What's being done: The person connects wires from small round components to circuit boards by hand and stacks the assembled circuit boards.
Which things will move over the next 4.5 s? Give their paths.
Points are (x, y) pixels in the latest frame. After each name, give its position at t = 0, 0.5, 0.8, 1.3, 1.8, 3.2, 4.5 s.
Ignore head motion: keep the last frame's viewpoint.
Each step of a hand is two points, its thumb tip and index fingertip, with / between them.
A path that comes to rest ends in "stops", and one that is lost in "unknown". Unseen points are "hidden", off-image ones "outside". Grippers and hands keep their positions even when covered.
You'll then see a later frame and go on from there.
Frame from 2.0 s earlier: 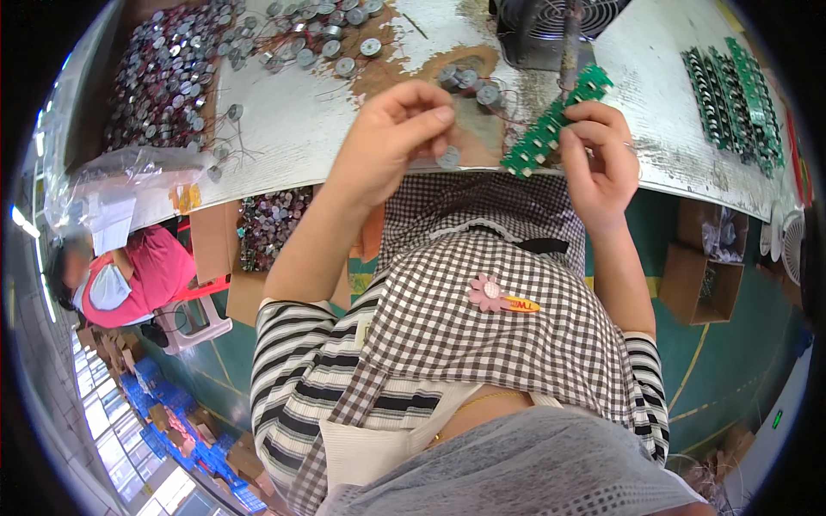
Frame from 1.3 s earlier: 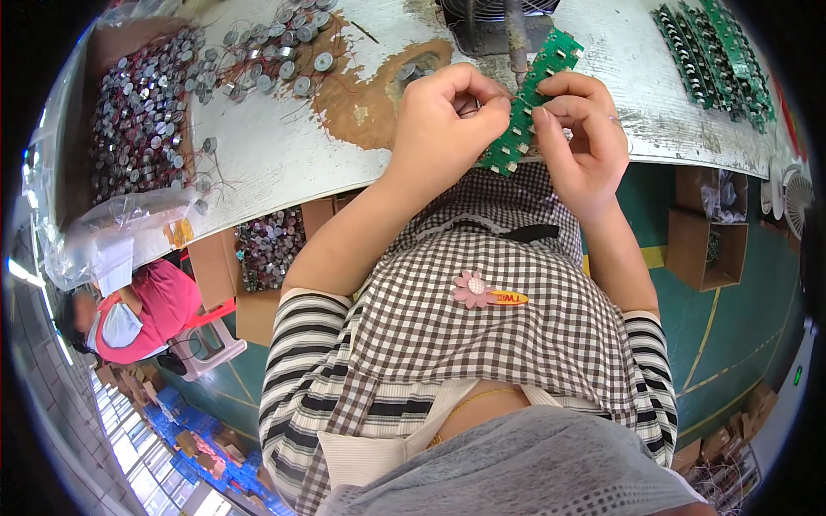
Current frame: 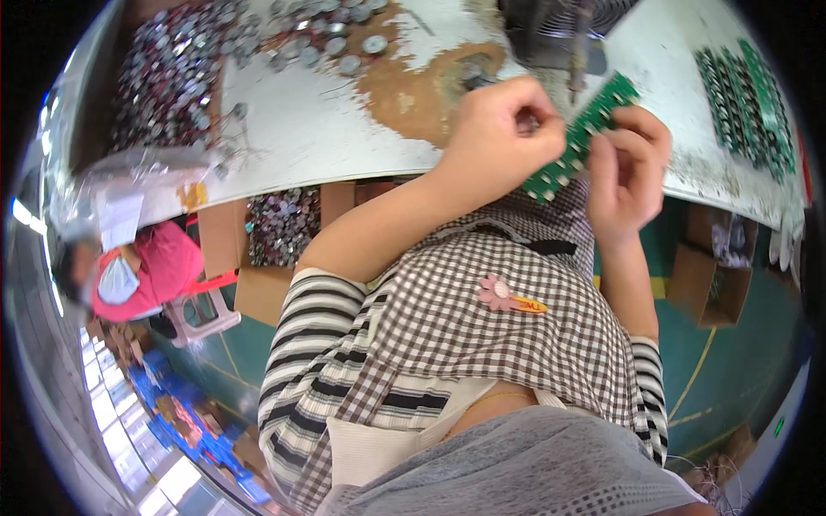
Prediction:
green circuit board strip: (581, 137) (563, 140) (565, 140) (565, 140) (565, 141) (553, 146) (568, 133)
round silver component with wires: hidden hidden (375, 49) (436, 77) (433, 79) hidden hidden
left hand: (557, 127)/(549, 123) (388, 50)/(393, 27) (354, 14)/(353, 11) (335, 10)/(338, 4) (417, 72)/(440, 51) (536, 122)/(530, 123) (555, 108)/(549, 111)
right hand: (594, 133)/(604, 134) (599, 123)/(602, 123) (591, 123)/(595, 122) (584, 126)/(590, 123) (588, 124)/(592, 123) (572, 138)/(583, 138) (582, 126)/(594, 124)

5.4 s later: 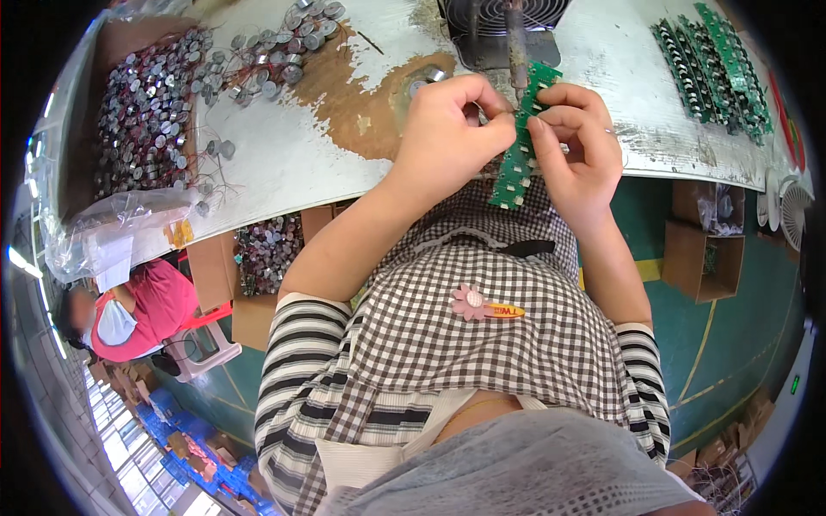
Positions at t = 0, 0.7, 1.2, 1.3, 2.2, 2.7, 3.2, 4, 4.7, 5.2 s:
green circuit board strip: (523, 135) (515, 153) (516, 155) (517, 156) (500, 156) (502, 157) (512, 149) (513, 151) (520, 158) (518, 159)
round silver component with wires: hidden (291, 75) (293, 92) (290, 96) (403, 175) hidden hidden hidden hidden hidden
round silver component with wires: hidden hidden hidden hidden hidden hidden hidden hidden (219, 117) (236, 102)
left hand: (508, 122)/(504, 119) (285, 72)/(274, 65) (275, 57)/(269, 57) (271, 56)/(263, 56) (437, 113)/(444, 111) (499, 123)/(494, 116) (502, 117)/(504, 116) (508, 106)/(502, 110) (381, 63)/(353, 44) (234, 106)/(234, 111)
right hand: (534, 122)/(543, 118) (557, 111)/(559, 114) (556, 110)/(559, 114) (555, 111)/(559, 114) (528, 126)/(535, 121) (534, 134)/(543, 134) (535, 121)/(544, 120) (537, 124)/(546, 120) (550, 120)/(553, 119) (554, 119)/(554, 119)

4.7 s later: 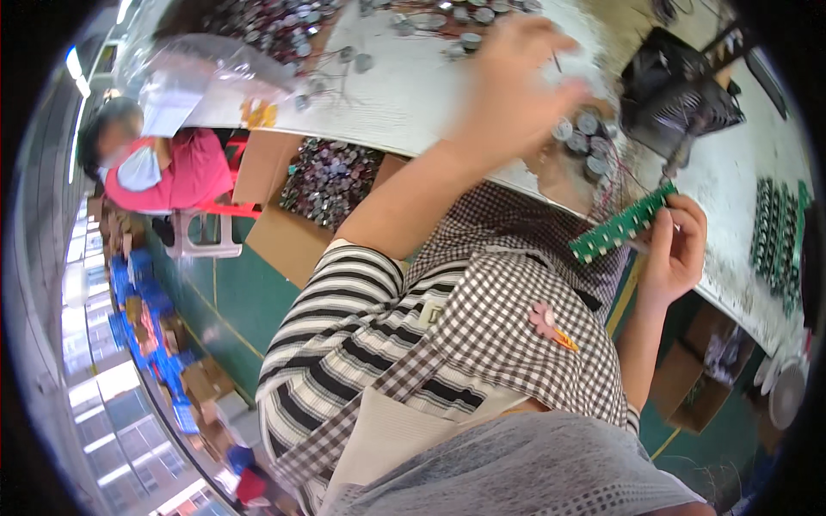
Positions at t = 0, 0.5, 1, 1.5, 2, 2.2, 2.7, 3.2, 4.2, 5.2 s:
green circuit board strip: (625, 224) (622, 225) (607, 221) (612, 221) (618, 222) (611, 226) (612, 223) (604, 226) (612, 232) (563, 168)
round silver component with wires: (404, 27) (406, 25) (565, 194) hidden hidden hidden hidden hidden hidden hidden
left hand: (576, 84)/(565, 54) (396, 28)/(391, 32) (599, 154)/(601, 156) (642, 185)/(638, 177) (641, 183)/(632, 182) (637, 191)/(631, 186) (642, 190)/(636, 188) (632, 193)/(630, 188) (555, 253)/(583, 256) (566, 130)/(564, 140)
right hand: (663, 209)/(665, 210) (664, 210)/(665, 210) (652, 215)/(657, 213) (644, 214)/(653, 216) (656, 206)/(663, 209) (650, 217)/(659, 217) (653, 203)/(661, 207) (646, 209)/(654, 212) (653, 211)/(656, 211) (589, 158)/(576, 159)

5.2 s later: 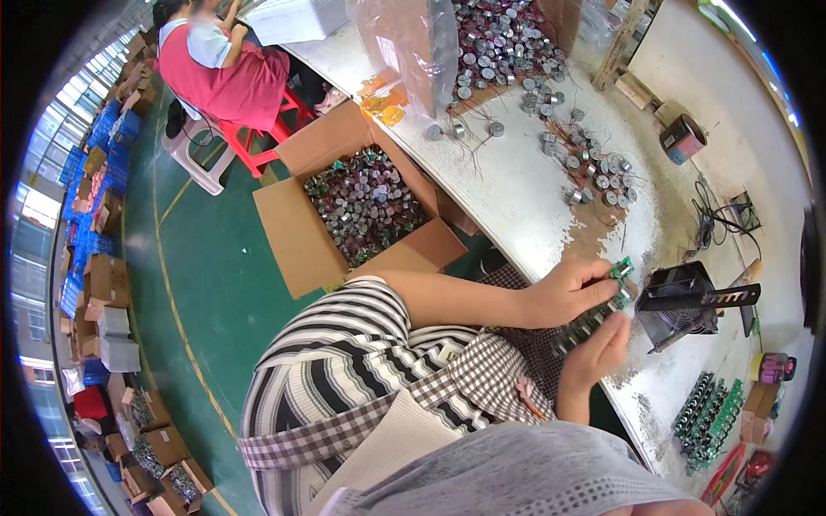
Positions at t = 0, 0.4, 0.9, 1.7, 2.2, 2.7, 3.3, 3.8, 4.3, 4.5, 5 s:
green circuit board strip: (595, 310) (602, 304) (607, 300) (609, 290) (483, 221) hidden hidden hidden hidden hidden hidden
green circuit board strip: (725, 419) (725, 419) (725, 419) (725, 419) (725, 419) (725, 419) (730, 424) (728, 425) (660, 395) (653, 399) (628, 376)
left hand: (614, 288)/(606, 292) (619, 284)/(615, 295) (619, 284)/(617, 293) (596, 293)/(608, 296) (481, 238)/(487, 236) (378, 144)/(376, 144) (577, 359)/(589, 358) (579, 358)/(590, 359) (596, 406)/(594, 407) (596, 405)/(588, 408) (599, 384)/(586, 390)
right hand: (616, 311)/(603, 307) (622, 311)/(605, 313) (613, 312)/(601, 306) (604, 315)/(603, 309) (606, 327)/(610, 310) (619, 370)/(630, 360) (719, 432)/(722, 435) (724, 427)/(722, 431) (646, 414)/(647, 419) (644, 410)/(643, 414) (603, 397)/(606, 395)

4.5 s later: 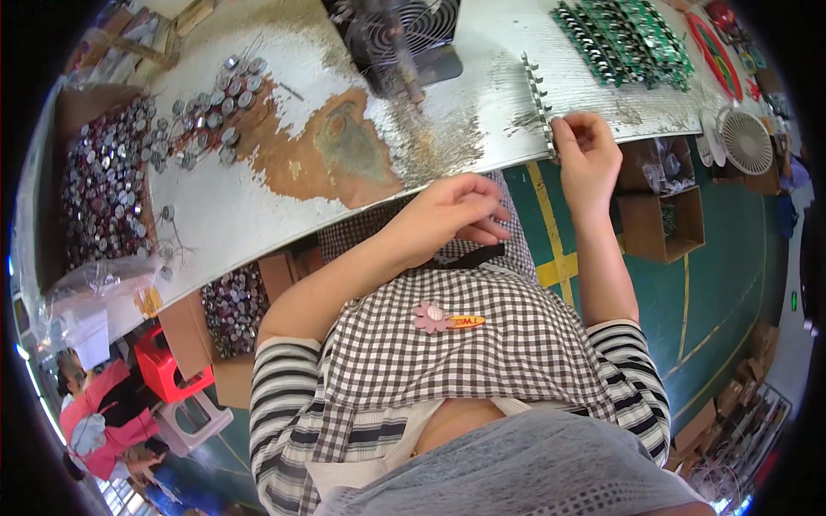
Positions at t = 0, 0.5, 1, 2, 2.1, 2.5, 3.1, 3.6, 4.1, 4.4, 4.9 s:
green circuit board strip: (539, 107) (453, 155) (417, 167) (400, 149) (405, 152) (399, 149) (446, 103) (447, 88) (449, 82) (444, 77) (446, 70)
round silver component with wires: hidden hidden hidden (244, 233) (244, 233) (244, 233) (300, 228) (349, 225) (388, 200) hidden hidden
left hand: (494, 197)/(502, 199) (466, 182)/(466, 201) (460, 200)/(441, 190) (418, 194)/(417, 161) (440, 195)/(439, 167) (385, 200)/(370, 177) (265, 220)/(263, 210) (365, 157)/(372, 162) (417, 131)/(415, 133) (414, 126)/(414, 129) (416, 119)/(414, 120)
right hand: (555, 121)/(561, 122) (487, 184)/(485, 180) (465, 183)/(459, 175) (447, 183)/(438, 157) (448, 185)/(436, 160) (472, 155)/(467, 151) (468, 134)/(469, 131) (459, 135)/(464, 132) (456, 135)/(463, 132) (451, 131)/(459, 127) (452, 122)/(460, 118)

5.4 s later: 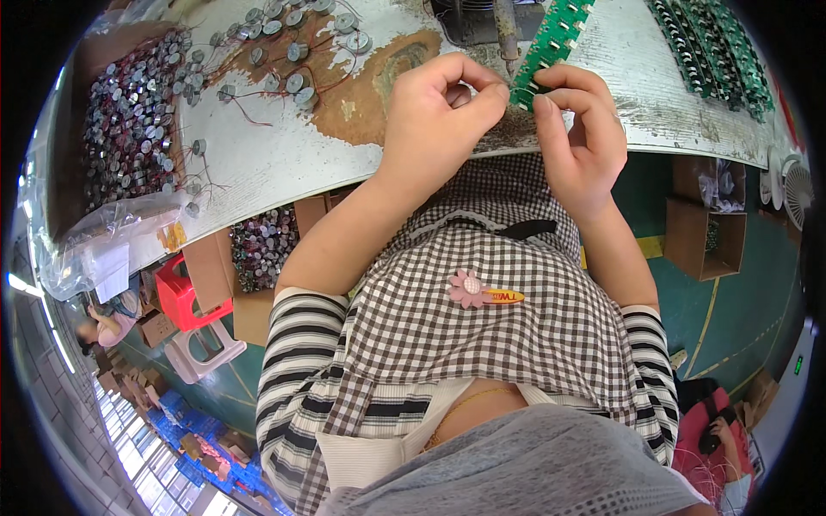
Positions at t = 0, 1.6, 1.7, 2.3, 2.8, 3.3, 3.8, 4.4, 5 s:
green circuit board strip: (552, 44) (549, 65) (549, 66) (543, 68) (549, 52) (551, 61) (548, 48) (544, 56) (550, 79)
left hand: (501, 96)/(496, 89) (356, 51)/(347, 50) (346, 46)/(342, 45) (487, 103)/(479, 105) (500, 82)/(494, 81) (504, 98)/(498, 94) (505, 82)/(501, 74) (503, 97)/(496, 90) (497, 104)/(493, 91)
right hand: (535, 102)/(548, 99) (559, 96)/(559, 96) (560, 99)/(560, 98) (532, 110)/(542, 109) (535, 94)/(544, 90) (535, 103)/(544, 102) (536, 88)/(543, 84) (526, 96)/(537, 93) (555, 96)/(558, 94)

